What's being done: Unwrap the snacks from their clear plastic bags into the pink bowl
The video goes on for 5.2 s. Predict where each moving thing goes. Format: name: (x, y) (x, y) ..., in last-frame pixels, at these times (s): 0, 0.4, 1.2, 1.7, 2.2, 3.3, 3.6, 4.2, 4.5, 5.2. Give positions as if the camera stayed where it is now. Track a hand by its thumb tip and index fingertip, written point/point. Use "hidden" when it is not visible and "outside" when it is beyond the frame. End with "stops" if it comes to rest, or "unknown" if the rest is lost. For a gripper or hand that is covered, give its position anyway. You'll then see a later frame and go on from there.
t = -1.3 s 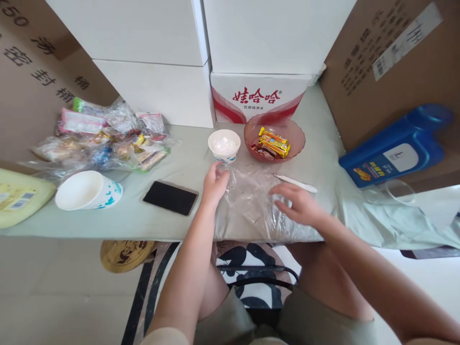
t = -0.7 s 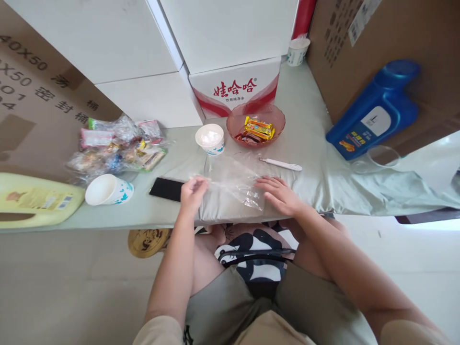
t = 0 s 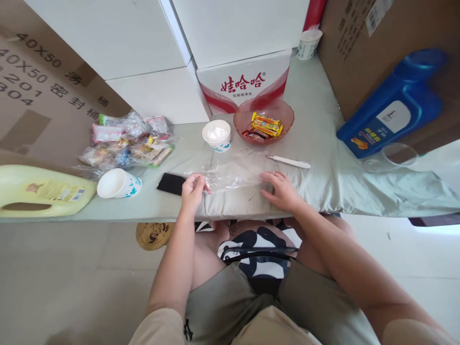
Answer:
clear plastic bag: (234, 177) (243, 178) (245, 188) (249, 198) (230, 190) (248, 170) (245, 174) (244, 176) (246, 167) (249, 163)
left hand: (206, 175)/(203, 181) (219, 185)/(215, 181) (213, 182)/(211, 185) (226, 185)/(227, 171) (211, 181)/(210, 163) (227, 161)/(236, 173) (222, 160)/(234, 171) (239, 172)/(229, 154) (242, 171)/(240, 170) (238, 165)/(230, 164)
right hand: (263, 189)/(259, 180) (276, 173)/(275, 180) (279, 182)/(277, 166) (277, 214)/(270, 199) (243, 187)/(246, 189) (275, 161)/(261, 181) (259, 177)/(256, 181) (253, 176)/(257, 155) (259, 163)/(262, 149) (261, 160)/(263, 159)

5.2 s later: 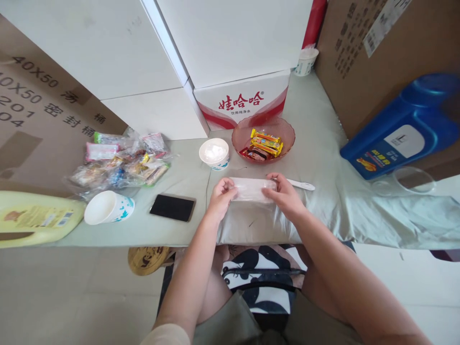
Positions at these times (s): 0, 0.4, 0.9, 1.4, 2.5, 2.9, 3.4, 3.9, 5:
clear plastic bag: (251, 189) (247, 182) (202, 136) (221, 152) (216, 152) stops
clear plastic bag: (151, 172) (151, 172) (151, 172) hidden (152, 171) (200, 190) (235, 194) (236, 192) (246, 183)
green-edged snack packs: (155, 173) (155, 173) (155, 173) hidden (159, 171) (203, 192) (237, 195) (237, 193) (246, 182)
left hand: (238, 188)/(230, 186) (251, 195)/(243, 183) (203, 146)/(202, 144) (218, 134)/(217, 133) (154, 186)/(156, 182) (207, 186)/(205, 187) (224, 180)/(218, 176) (239, 187)/(225, 173) (254, 193)/(235, 169)
right hand: (263, 185)/(266, 181) (255, 195)/(260, 195) (254, 189)/(253, 189) (250, 187)/(247, 188) (246, 194)/(244, 194) (245, 194)/(240, 189) (240, 202)/(233, 193) (244, 199)/(238, 189) (255, 188)/(244, 183)

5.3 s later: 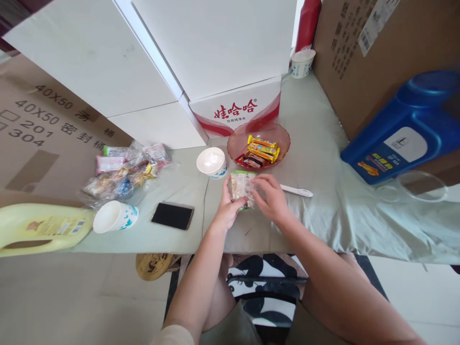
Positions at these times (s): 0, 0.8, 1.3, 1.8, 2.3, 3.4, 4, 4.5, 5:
clear plastic bag: (243, 189) (252, 197) (247, 191) (236, 185) (249, 185) (244, 197) (245, 195) (244, 205) (243, 215)
green-edged snack packs: (243, 189) (253, 198) (247, 192) (236, 185) (249, 185) (246, 203) (248, 201) (247, 199) (244, 202)
white utility knife: (293, 190) (293, 190) (293, 190) (286, 187) (264, 191) (294, 186) stops
left hand: (248, 197)/(230, 175) (262, 212)/(256, 191) (259, 199)/(249, 183) (240, 187)/(230, 180) (256, 192)/(242, 178) unknown
right hand: (252, 190)/(249, 184) (255, 200)/(255, 175) (258, 199)/(245, 196) (283, 190)/(280, 181) (265, 196)/(260, 198) (266, 202)/(261, 186) (264, 205)/(259, 192) (264, 220)/(262, 220) (250, 215)/(243, 195)

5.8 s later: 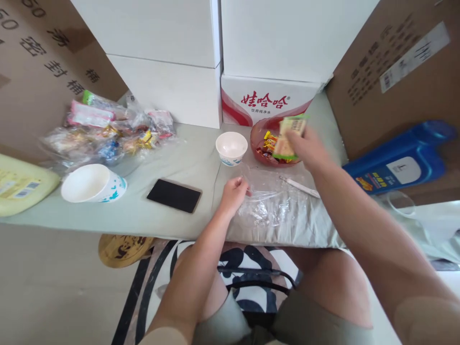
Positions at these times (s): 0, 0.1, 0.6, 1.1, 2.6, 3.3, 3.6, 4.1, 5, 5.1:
clear plastic bag: (264, 199) (263, 202) (262, 198) (275, 212) (278, 217) (271, 218) (271, 232) (267, 205) (263, 216) (267, 214)
green-edged snack packs: (265, 160) (266, 156) (269, 140) stops
left hand: (246, 184)/(248, 191) (247, 184)/(249, 190) (244, 183)/(244, 189) (250, 235)/(256, 226) (230, 199)/(226, 192) (236, 207)/(234, 190) (243, 212)/(248, 196) (254, 208)/(254, 190) (253, 178)/(247, 192) (257, 186)/(247, 193)

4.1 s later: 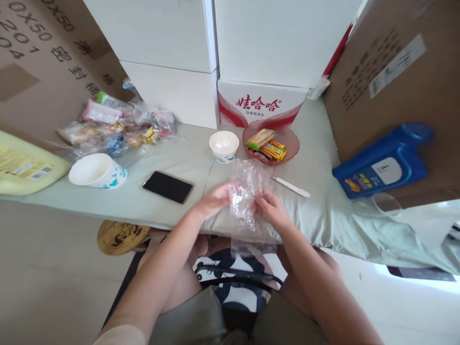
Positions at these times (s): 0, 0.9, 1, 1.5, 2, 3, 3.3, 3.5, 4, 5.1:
clear plastic bag: (248, 195) (243, 204) (248, 203) (259, 185) (256, 192) (212, 140) (236, 148) (236, 146) (231, 140) (231, 140)
clear plastic bag: (162, 119) (162, 119) (162, 119) (162, 119) (162, 119) (162, 119) (162, 119) (162, 119) (166, 122) (235, 195)
red snack packs: (163, 119) (163, 119) (163, 119) (163, 119) (163, 119) (163, 119) (163, 119) (163, 119) (167, 124) (230, 186)
left hand: (236, 196)/(241, 182) (241, 171)/(235, 184) (244, 179)/(235, 185) (248, 186)/(247, 180) (242, 177)/(235, 187) (216, 144)/(211, 144) (237, 152)/(239, 147) (233, 144)/(234, 141) (166, 117)/(164, 114) (226, 172)/(223, 166)
right hand: (255, 195)/(257, 197) (271, 201)/(259, 204) (272, 197)/(265, 197) (266, 184)/(266, 184) (279, 183)/(270, 196) (254, 178)/(251, 180) (249, 183)/(245, 185) (250, 183)/(246, 184) (246, 184)/(243, 189) (252, 207)/(251, 182)

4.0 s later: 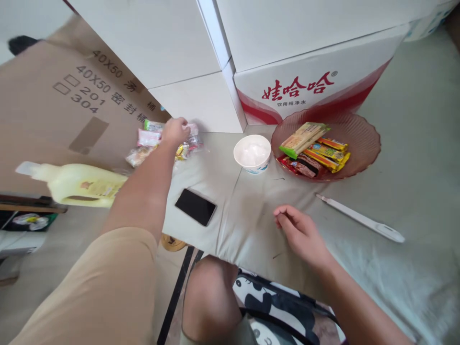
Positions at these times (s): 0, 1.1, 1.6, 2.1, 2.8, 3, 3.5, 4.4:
clear plastic bag: (190, 136) (258, 240) (309, 210) (307, 199) (281, 190) (284, 191) (249, 182) (270, 213)
red snack packs: (191, 137) (252, 231) (309, 213) (305, 201) (279, 192) (282, 193) (249, 186) (282, 219)
white utility knife: (361, 218) (361, 218) (361, 218) (361, 218) (353, 211) (369, 213) (322, 218) (353, 208)
left hand: (187, 131)/(186, 129) (241, 207)/(237, 197) (316, 219)/(304, 194) (297, 219)/(288, 185) (288, 205)/(270, 177) (290, 206)/(274, 179) (262, 194)/(242, 175) (247, 200)/(242, 191)
right hand: (275, 215)/(273, 219) (281, 262)/(279, 221) (310, 220)/(308, 220) (314, 205)/(320, 197) (357, 219)/(355, 207) (378, 228)/(361, 227) (327, 224)/(314, 220) (309, 230)/(290, 215)

